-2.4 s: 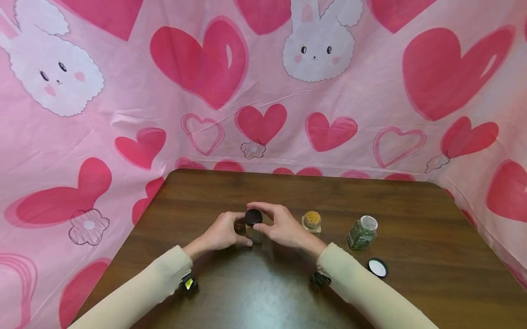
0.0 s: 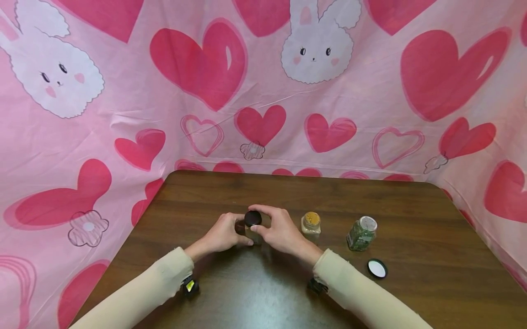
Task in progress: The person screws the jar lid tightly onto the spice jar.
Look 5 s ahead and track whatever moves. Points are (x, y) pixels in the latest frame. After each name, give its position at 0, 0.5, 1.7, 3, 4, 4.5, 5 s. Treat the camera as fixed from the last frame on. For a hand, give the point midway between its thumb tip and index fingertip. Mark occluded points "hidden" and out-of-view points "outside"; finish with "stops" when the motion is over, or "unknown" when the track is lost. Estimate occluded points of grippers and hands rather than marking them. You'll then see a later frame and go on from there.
left hand: (255, 237) (254, 237) (254, 238) (255, 239) (251, 226) (253, 218) (267, 213)
right hand: (248, 220) (249, 220) (257, 226) (278, 249) (291, 260) (296, 261) (302, 260)

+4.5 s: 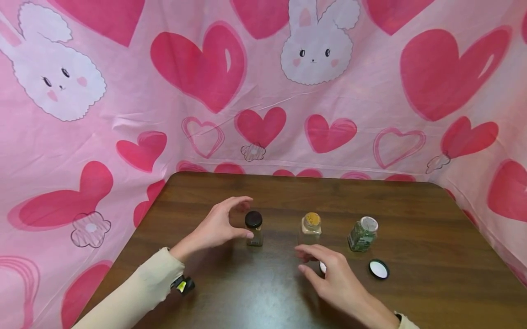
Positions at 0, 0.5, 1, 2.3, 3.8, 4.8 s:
left hand: (253, 219) (267, 214) (289, 222) (302, 238) stops
right hand: (297, 262) (302, 260) (307, 258) (321, 260) (330, 261) (330, 262)

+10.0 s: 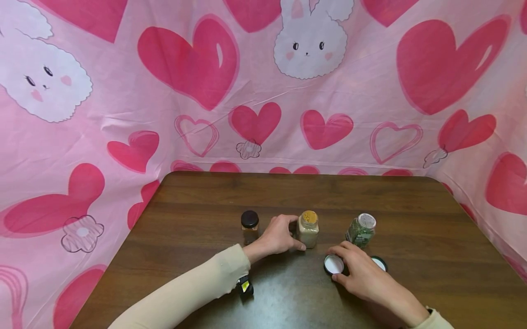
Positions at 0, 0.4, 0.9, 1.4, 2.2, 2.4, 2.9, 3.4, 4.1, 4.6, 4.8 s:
dark jar lid with white liner: (333, 265) (334, 264) (335, 263) (336, 261) (337, 258) (337, 256) (338, 254) (337, 251) (334, 246) (333, 242) (334, 240)
right hand: (329, 269) (329, 269) (330, 268) (333, 266) (334, 262) (334, 260) (335, 258) (333, 255) (330, 250) (330, 246) (331, 245)

